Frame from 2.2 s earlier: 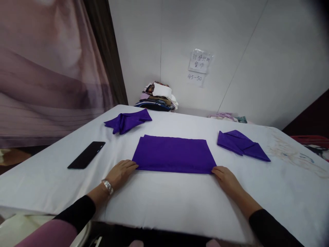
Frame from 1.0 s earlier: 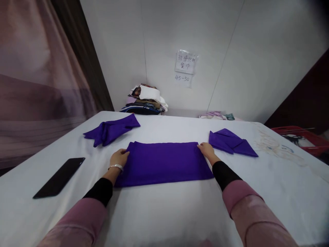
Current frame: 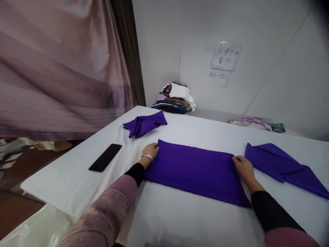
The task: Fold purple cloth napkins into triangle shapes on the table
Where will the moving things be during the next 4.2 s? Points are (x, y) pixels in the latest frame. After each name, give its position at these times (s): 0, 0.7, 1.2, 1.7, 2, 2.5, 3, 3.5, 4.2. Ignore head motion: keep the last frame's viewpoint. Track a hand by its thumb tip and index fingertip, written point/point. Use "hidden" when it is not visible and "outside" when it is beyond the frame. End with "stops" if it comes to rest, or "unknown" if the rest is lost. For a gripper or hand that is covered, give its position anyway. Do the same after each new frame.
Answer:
purple cloth napkin: (195, 170) (189, 164) (186, 166) (190, 165) (194, 168) (193, 163) (194, 167) (192, 167) (187, 166)
left hand: (158, 147)/(158, 147) (175, 171)/(176, 160) (177, 172)/(176, 160) (178, 173)/(176, 161) (177, 174)/(176, 162) (215, 194)/(210, 176) (148, 171)/(143, 160) (168, 154)/(165, 145) (169, 149)/(166, 142)
right hand: (233, 158)/(232, 159) (182, 176)/(183, 163) (231, 192)/(235, 180) (185, 182)/(188, 168) (211, 183)/(213, 171) (222, 190)/(218, 182) (221, 189)/(219, 178) (208, 178)/(212, 166) (217, 153)/(223, 149)

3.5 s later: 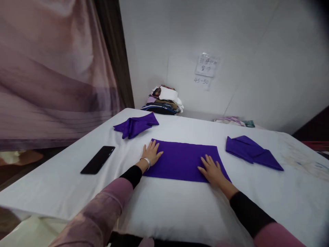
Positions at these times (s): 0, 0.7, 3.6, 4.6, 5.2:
left hand: (162, 151)/(158, 144) (163, 147)/(159, 141) (155, 167)/(153, 156) unknown
right hand: (199, 167)/(201, 158) (205, 147)/(209, 143) (187, 172)/(187, 160) (221, 177)/(216, 171) (206, 169)/(207, 160)

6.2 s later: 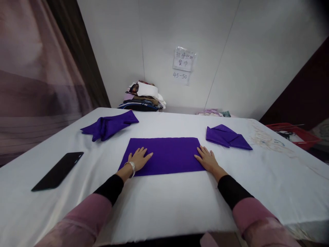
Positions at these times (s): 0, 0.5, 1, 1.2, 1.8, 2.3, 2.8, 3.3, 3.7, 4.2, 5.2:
purple cloth napkin: (164, 154) (163, 155) (163, 156) (165, 155) (167, 156) (167, 157) (167, 156) (163, 155) (165, 154) (166, 155) (185, 151)
right hand: (195, 156)/(197, 148) (185, 153)/(189, 145) (171, 145)/(175, 139) (186, 142)/(190, 137) (186, 143)/(190, 138) (186, 144)/(189, 139) (164, 154)/(168, 145) (188, 164)/(190, 154) (196, 164)/(198, 154) (190, 164)/(193, 153) (202, 151)/(197, 150)

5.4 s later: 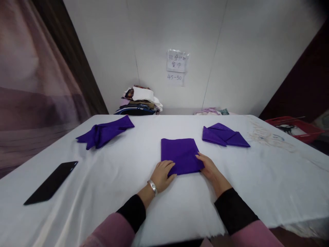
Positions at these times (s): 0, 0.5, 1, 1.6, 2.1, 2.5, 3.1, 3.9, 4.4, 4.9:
purple cloth napkin: (180, 156) (181, 155) (181, 156) (180, 155) (180, 155) (182, 155) (181, 156) (164, 176) stops
left hand: (175, 173)/(176, 163) (172, 174)/(174, 168) (172, 175)/(173, 168) (174, 157)/(173, 152) (173, 152)/(170, 145) (172, 152)/(169, 145) (166, 141)/(162, 136) (137, 174)/(136, 162) (137, 169)/(138, 159) (140, 164)/(142, 156)
right hand: (195, 156)/(194, 152) (200, 159)/(201, 149) (201, 157)/(200, 148) (187, 168)/(188, 158) (185, 167)/(187, 156) (160, 184)/(162, 164) (196, 173)/(195, 163) (191, 182)/(184, 173) (189, 182)/(186, 170) (179, 164)/(179, 159)

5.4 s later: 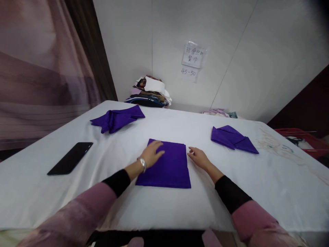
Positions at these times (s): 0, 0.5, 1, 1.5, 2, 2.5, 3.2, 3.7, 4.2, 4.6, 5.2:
purple cloth napkin: (166, 163) (164, 158) (172, 158) (172, 157) (171, 156) (172, 155) (173, 168) (169, 164) stops
left hand: (163, 151)/(164, 145) (166, 175)/(167, 177) (150, 172)/(158, 171) (164, 181)/(170, 177) (184, 175)/(184, 172) (185, 170)/(186, 171) (172, 198)/(172, 175) (150, 179)/(147, 164) (146, 178)/(145, 166) (138, 185)/(140, 171) (132, 190)/(140, 177)
right hand: (188, 153)/(187, 148) (189, 152)/(187, 152) (197, 167)/(198, 169) (201, 167)/(197, 162) (202, 166)/(199, 163) (202, 171)/(197, 161) (189, 179)/(187, 181) (174, 152)/(172, 153) (172, 152)/(171, 147) stops

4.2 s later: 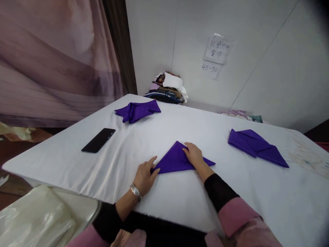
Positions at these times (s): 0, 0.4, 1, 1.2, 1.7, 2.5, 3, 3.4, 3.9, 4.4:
purple cloth napkin: (178, 158) (178, 158) (179, 160) (179, 160) (178, 161) (185, 156) stops
left hand: (157, 168)/(158, 157) (150, 173)/(153, 161) (145, 177)/(153, 167) (139, 178)/(146, 167) (148, 178)/(154, 169) (186, 160)/(181, 148) (186, 160)/(181, 147) (186, 160)/(181, 147) (182, 160)/(180, 148) (186, 160)/(181, 148)
right hand: (184, 148)/(183, 143) (184, 148)/(183, 144) (184, 149)/(183, 144) (184, 149)/(183, 144) (183, 149)/(183, 144) (187, 147)/(185, 142) (209, 159)/(207, 153) (212, 160)/(209, 154) (188, 175)/(185, 160) (198, 167)/(197, 153)

